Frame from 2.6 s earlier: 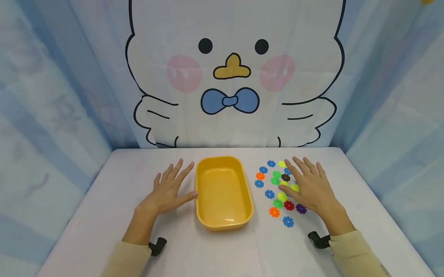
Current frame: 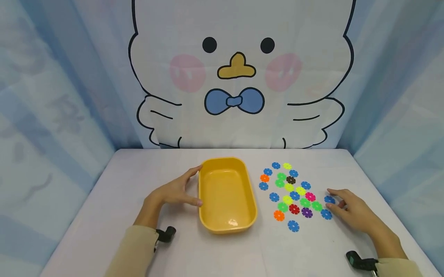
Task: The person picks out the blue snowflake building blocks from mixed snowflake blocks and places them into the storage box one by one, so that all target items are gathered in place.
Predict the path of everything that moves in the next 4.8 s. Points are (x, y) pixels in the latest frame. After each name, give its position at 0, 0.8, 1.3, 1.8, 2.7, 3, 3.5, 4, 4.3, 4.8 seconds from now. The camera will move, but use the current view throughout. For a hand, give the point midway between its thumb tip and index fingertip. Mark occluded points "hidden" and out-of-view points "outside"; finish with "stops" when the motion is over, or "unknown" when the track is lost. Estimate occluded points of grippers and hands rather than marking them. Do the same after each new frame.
blue snowflake block: (330, 200) (329, 201) (332, 202) (333, 204) (332, 202) (330, 193) (313, 187) (294, 178) (284, 175) (270, 168)
right hand: (325, 198) (325, 201) (328, 202) (326, 203) (328, 202) (327, 195) (311, 188) (292, 180) (283, 176) (268, 171)

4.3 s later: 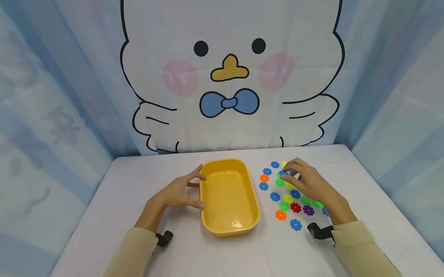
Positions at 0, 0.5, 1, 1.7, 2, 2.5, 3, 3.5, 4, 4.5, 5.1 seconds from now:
blue snowflake block: (283, 173) (269, 167) (256, 165) (239, 166) (234, 167) (227, 169) (221, 165) (217, 173) (215, 178) (212, 179) (212, 179)
right hand: (282, 175) (267, 170) (255, 168) (238, 169) (233, 170) (226, 172) (220, 169) (215, 176) (214, 180) (212, 179) (210, 177)

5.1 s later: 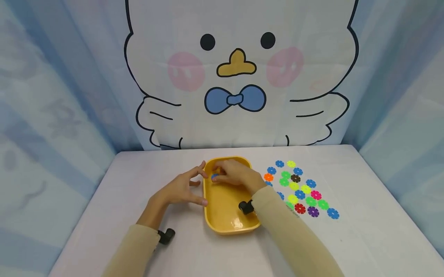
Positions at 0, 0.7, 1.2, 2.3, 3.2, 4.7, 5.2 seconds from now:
right hand: (214, 175) (229, 173) (242, 175) (283, 176) (319, 193) (336, 215) (338, 216)

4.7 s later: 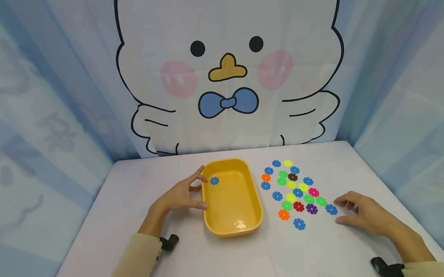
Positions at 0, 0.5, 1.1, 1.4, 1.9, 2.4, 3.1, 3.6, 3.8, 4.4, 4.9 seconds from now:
blue snowflake block: (331, 209) (331, 209) (331, 208) (332, 209) (334, 211) (330, 205) (310, 194) (287, 180) (283, 177) (269, 172) (257, 169)
right hand: (334, 211) (335, 212) (330, 210) (330, 209) (329, 212) (325, 205) (306, 196) (284, 182) (280, 179) (266, 175) (255, 172)

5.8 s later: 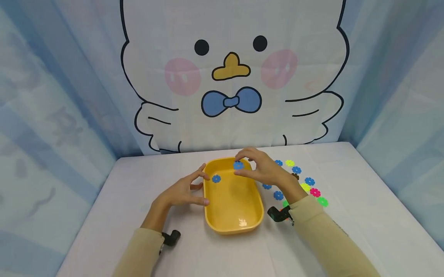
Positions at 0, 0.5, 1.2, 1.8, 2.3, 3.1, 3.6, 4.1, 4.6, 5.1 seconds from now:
blue snowflake block: (238, 165) (231, 163) (221, 170) (217, 180) (218, 187) stops
left hand: (213, 190) (212, 190) (211, 189) (210, 189) (212, 189) (212, 189) (213, 188) (215, 184) (213, 179) (212, 179)
right hand: (236, 167) (229, 163) (220, 172) (216, 182) (217, 189) (216, 187) (224, 188) (234, 185) (248, 172) (275, 163)

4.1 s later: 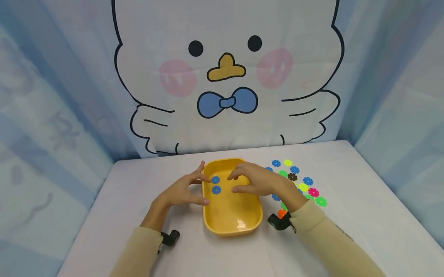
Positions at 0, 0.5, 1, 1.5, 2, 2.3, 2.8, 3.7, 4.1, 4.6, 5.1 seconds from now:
right hand: (231, 186) (245, 173) (273, 164) (294, 167) (305, 171) (309, 173) (308, 176) (308, 181) (308, 179) (310, 184) (305, 179)

